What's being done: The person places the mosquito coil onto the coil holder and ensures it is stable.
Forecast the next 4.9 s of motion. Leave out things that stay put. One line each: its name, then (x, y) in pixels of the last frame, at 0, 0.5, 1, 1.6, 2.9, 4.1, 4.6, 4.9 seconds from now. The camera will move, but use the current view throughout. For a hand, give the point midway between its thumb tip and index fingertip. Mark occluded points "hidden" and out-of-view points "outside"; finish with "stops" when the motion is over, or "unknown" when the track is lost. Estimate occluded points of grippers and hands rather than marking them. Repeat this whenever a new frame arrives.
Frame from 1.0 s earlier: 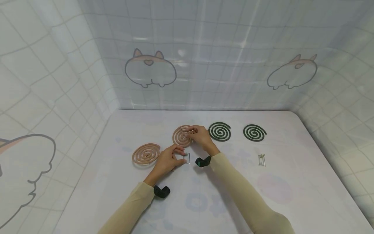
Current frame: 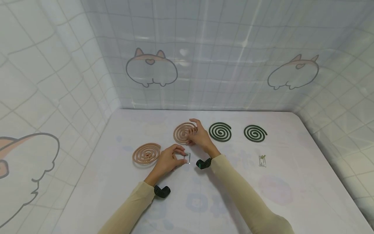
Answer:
brown mosquito coil: (185, 133) (186, 132) (187, 132) (186, 130) (183, 131) (185, 140) (187, 143) (186, 145)
right hand: (183, 127) (183, 129) (184, 130) (183, 128) (182, 131) (185, 139) (186, 143) (187, 144)

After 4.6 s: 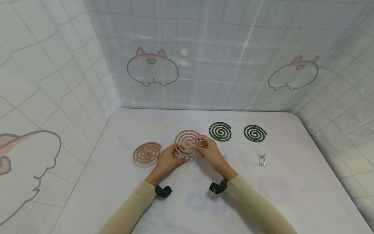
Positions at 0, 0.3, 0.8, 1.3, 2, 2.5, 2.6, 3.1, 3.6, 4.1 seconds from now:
right hand: (187, 143) (188, 144) (188, 147) (187, 149) (185, 151) stops

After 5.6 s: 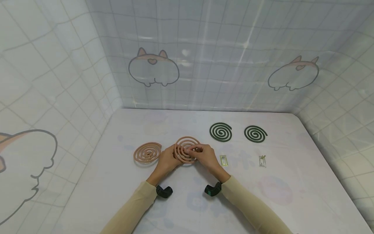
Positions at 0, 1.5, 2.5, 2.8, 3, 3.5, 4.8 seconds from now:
left hand: (179, 154) (179, 155) (179, 155) (178, 155) (178, 155) (174, 157) (173, 160)

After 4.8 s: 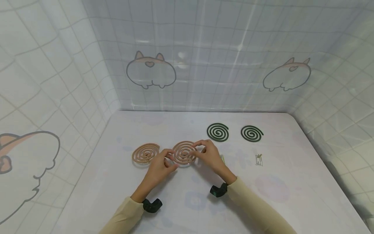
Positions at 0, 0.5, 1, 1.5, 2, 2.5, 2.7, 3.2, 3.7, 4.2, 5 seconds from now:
left hand: (171, 160) (182, 163) (199, 165) (212, 167) (214, 165) (216, 162) (217, 161) stops
right hand: (186, 150) (194, 146) (202, 142) (210, 138) (216, 135) (218, 134) (219, 134) (222, 132) (222, 130) stops

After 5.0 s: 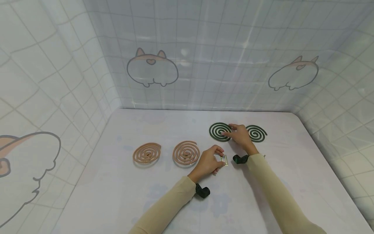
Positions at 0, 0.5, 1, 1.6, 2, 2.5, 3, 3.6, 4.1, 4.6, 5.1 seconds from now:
green mosquito coil: (220, 132) (221, 132) (222, 132) (222, 132) (223, 132) (222, 132) (222, 133) (223, 135) (223, 139) (223, 144) (224, 149)
right hand: (222, 129) (223, 130) (225, 129) (221, 130) (222, 130) (222, 130) (221, 131) (222, 133) (223, 138) (224, 143) (224, 147)

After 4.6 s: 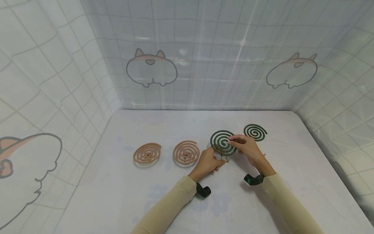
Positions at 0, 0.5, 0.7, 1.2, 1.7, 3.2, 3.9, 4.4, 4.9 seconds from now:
green mosquito coil: (223, 142) (225, 147) stops
right hand: (224, 141) (224, 146) (224, 148) (224, 148) (223, 150) (222, 151) stops

